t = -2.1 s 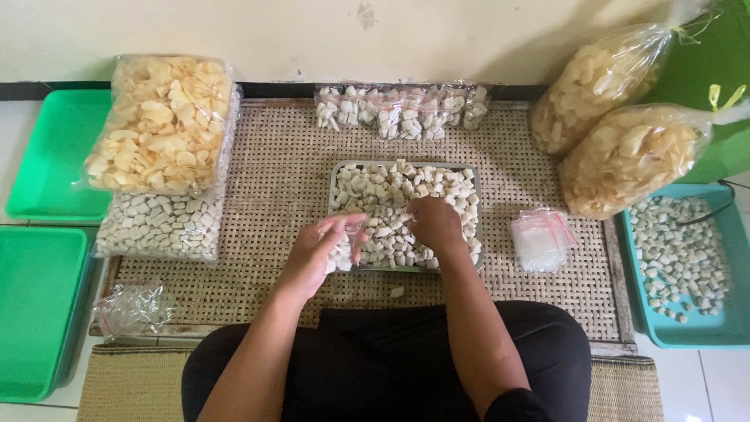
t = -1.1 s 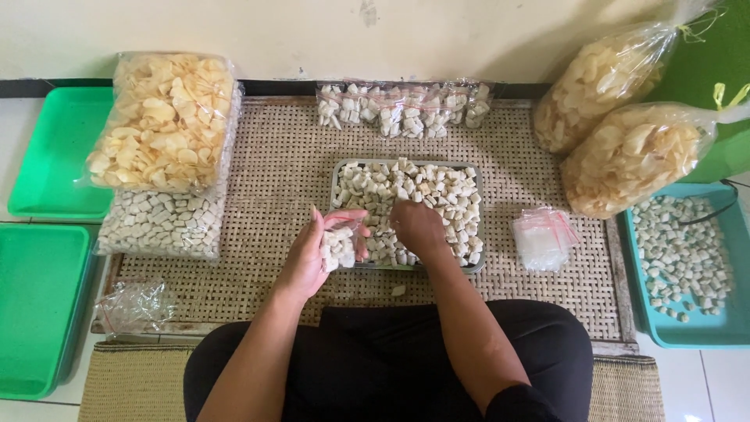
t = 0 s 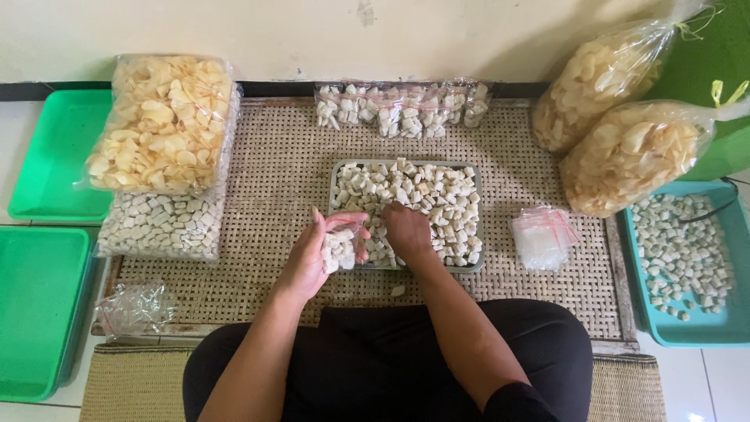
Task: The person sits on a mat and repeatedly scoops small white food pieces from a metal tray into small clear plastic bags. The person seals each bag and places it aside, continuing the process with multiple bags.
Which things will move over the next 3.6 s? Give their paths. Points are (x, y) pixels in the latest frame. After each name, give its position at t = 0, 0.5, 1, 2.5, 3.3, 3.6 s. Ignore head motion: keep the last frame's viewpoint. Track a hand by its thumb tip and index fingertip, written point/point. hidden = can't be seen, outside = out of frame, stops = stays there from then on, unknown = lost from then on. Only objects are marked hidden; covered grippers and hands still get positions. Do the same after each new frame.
small clear zip bag of white pieces: (340, 249) (339, 247) (344, 250) (356, 248) (353, 250) (355, 241)
left hand: (316, 211)/(365, 217) (316, 211)/(365, 218) (328, 212)/(371, 223) (348, 220)/(364, 240) (363, 225)/(371, 234) (354, 221)/(360, 220)
right hand: (393, 226)/(389, 224) (393, 199)/(391, 196) (383, 201)/(381, 190) (364, 230)/(356, 227) (367, 236)/(358, 230) (370, 229)/(365, 221)

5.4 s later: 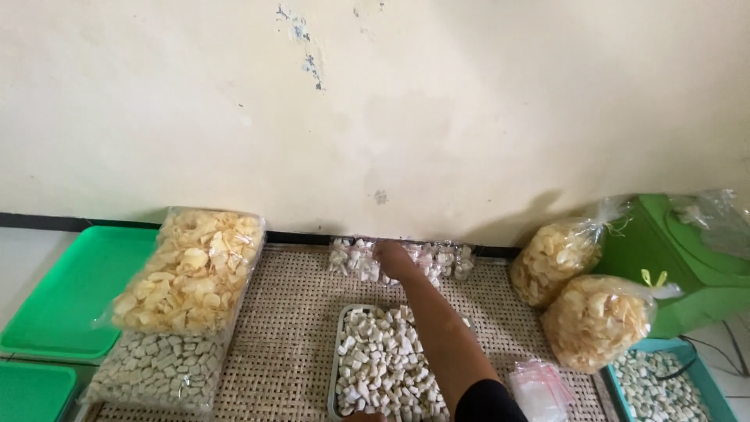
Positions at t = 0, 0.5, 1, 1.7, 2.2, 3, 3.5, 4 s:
small clear zip bag: hidden hidden hidden hidden (547, 397) outside (388, 418) (387, 417)
right hand: (378, 259)/(374, 259) (381, 251)/(382, 257) (416, 273)/(408, 272) (538, 408)/(548, 386) (560, 396)/(568, 398) outside/(417, 373) (393, 415)/(397, 405) outside

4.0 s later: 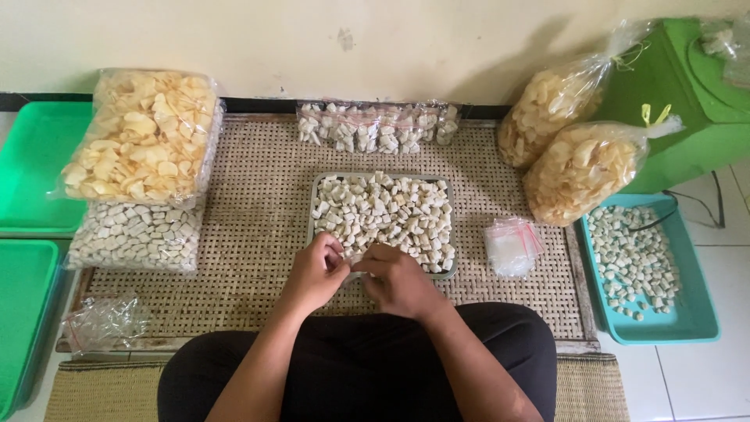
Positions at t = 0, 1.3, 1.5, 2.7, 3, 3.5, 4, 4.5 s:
small clear zip bag: (353, 261) (339, 293) (331, 282) (351, 285) (349, 289) (342, 301) (340, 284) (337, 285)
small white food pieces: hidden (437, 233) (428, 237) (365, 258) hidden hidden hidden hidden
left hand: (351, 266)/(342, 256) (339, 261)/(365, 279) (299, 237)/(362, 265) (345, 244)/(382, 260) (356, 242)/(366, 284) (344, 258)/(360, 277) (303, 236)/(362, 245) (303, 238)/(360, 246)
right hand: (361, 278)/(354, 278) (423, 241)/(421, 234) (436, 248)/(439, 240) (374, 261)/(364, 252) (357, 279)/(351, 276) (354, 299)/(343, 279) (446, 250)/(449, 241) (450, 251)/(451, 244)

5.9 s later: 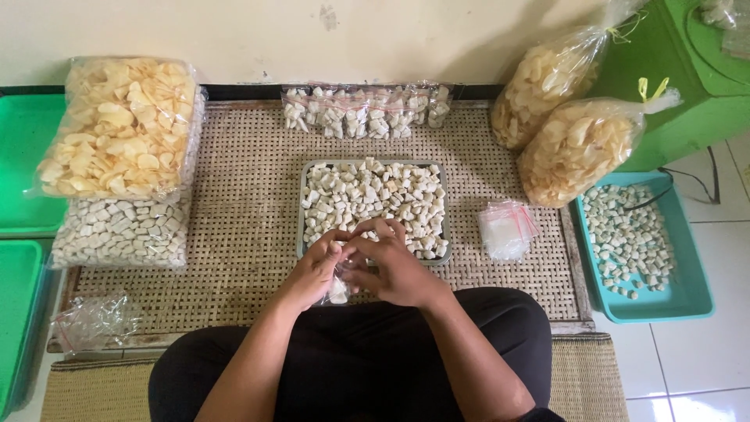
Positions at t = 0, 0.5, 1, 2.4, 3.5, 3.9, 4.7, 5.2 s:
small clear zip bag: (336, 285) (339, 284) (332, 260) (336, 267) (327, 250) (308, 240) (337, 257) (338, 265)
left hand: (335, 233)/(358, 238) (349, 233)/(368, 251) (291, 222)/(357, 239) (322, 229)/(357, 256) (343, 247)/(350, 233) (273, 209)/(325, 214) (313, 222)/(363, 243) (315, 229)/(361, 254)
right hand: (343, 281)/(344, 266) (348, 267)/(344, 260) (452, 198)/(448, 187) (336, 266)/(331, 250) (406, 213)/(401, 204) (403, 260)/(411, 250) (359, 231)/(352, 222) (342, 250)/(336, 245)

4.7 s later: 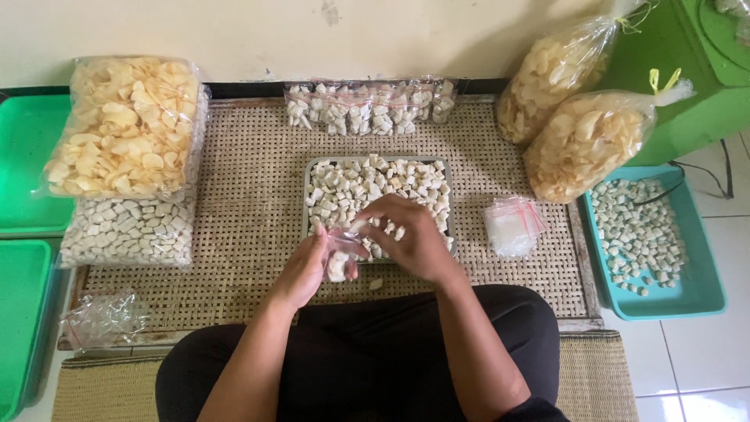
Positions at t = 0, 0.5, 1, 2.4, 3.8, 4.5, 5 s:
small clear zip bag: (341, 254) (342, 263) (344, 268) (335, 280) (316, 234) (315, 233) (325, 236)
left hand: (316, 219)/(367, 241) (319, 227)/(365, 251) (324, 225)/(371, 245) (331, 217)/(367, 252) (282, 210)/(326, 198) (282, 209)/(328, 198) (295, 207)/(344, 206)
right hand: (363, 228)/(356, 220) (346, 248)/(339, 243) (342, 250)/(339, 243) (342, 258)/(338, 247) (371, 235)/(374, 231) (372, 263)/(374, 258) (362, 222)/(355, 211)

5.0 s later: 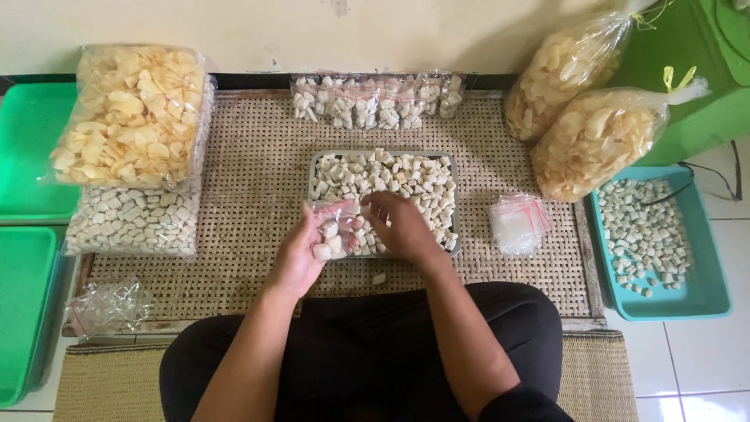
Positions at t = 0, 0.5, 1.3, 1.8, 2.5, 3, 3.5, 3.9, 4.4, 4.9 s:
small clear zip bag: (333, 231) (346, 253) (347, 258) (353, 238) (302, 219) (313, 226) (320, 231) (338, 244) (342, 255) (344, 258)
left hand: (303, 201)/(352, 201) (348, 221)/(372, 243) (331, 216)/(370, 245) (367, 247)/(370, 242) (311, 211)/(317, 192) (275, 202)/(331, 198) (289, 206)/(340, 204) (336, 214)/(364, 232) (348, 218)/(365, 244) (351, 220)/(365, 244)
right hand: (369, 217)/(361, 206) (364, 233)/(353, 231) (350, 246)/(345, 240) (356, 230)/(357, 227) (358, 219)/(357, 218) (349, 239)/(356, 229) (357, 223)/(358, 211) (369, 222)/(367, 205) (356, 246)/(350, 242) (352, 243)/(350, 246)

